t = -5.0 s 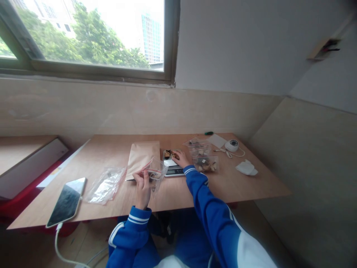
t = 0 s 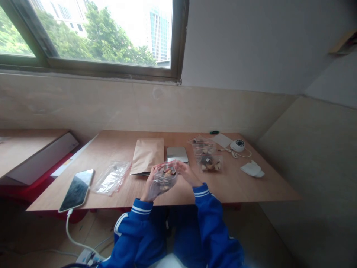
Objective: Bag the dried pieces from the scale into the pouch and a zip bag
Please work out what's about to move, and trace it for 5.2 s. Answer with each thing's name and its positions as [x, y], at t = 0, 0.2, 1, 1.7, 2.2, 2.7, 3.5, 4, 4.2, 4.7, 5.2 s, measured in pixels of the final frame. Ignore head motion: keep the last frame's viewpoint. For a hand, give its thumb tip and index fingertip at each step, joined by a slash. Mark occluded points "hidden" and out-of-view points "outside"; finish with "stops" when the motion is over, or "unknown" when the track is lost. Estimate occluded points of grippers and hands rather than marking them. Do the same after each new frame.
clear zip bag with red seal: [165, 178] [166, 181] [173, 181] [175, 180] [178, 181] [177, 182] stops
right hand: [174, 165]/[169, 164] [178, 164]/[176, 166] [187, 168]/[182, 169] [189, 169]/[186, 170] [190, 171]/[188, 170] [190, 171]/[190, 170] [188, 172]/[188, 171] [187, 173]/[186, 172] [188, 174]/[186, 173] [187, 175]/[186, 173] [185, 175]/[184, 174]

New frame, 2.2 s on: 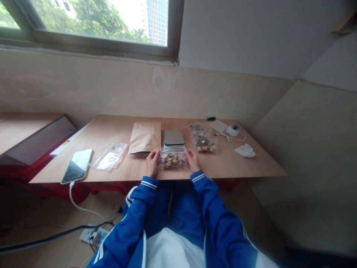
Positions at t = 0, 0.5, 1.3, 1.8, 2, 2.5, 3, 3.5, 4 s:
right hand: [186, 150]/[184, 151] [185, 151]/[185, 151] [183, 151]/[184, 151] [183, 152]/[181, 152] [183, 152]/[182, 153] [182, 153]/[182, 153] [180, 153]/[180, 154] [181, 154]/[181, 154] [178, 153]/[177, 154]

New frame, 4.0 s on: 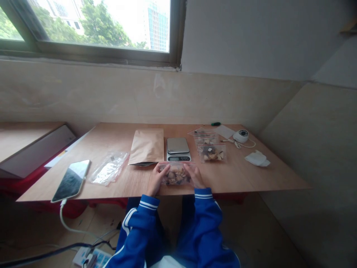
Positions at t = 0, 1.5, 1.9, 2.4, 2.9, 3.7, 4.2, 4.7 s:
right hand: [184, 164]/[182, 164] [176, 165]/[176, 165] [174, 166]/[173, 166] [176, 164]/[174, 164] [174, 165]/[173, 165] [171, 165]/[171, 164] [170, 165]/[170, 165] [186, 160]/[179, 167]

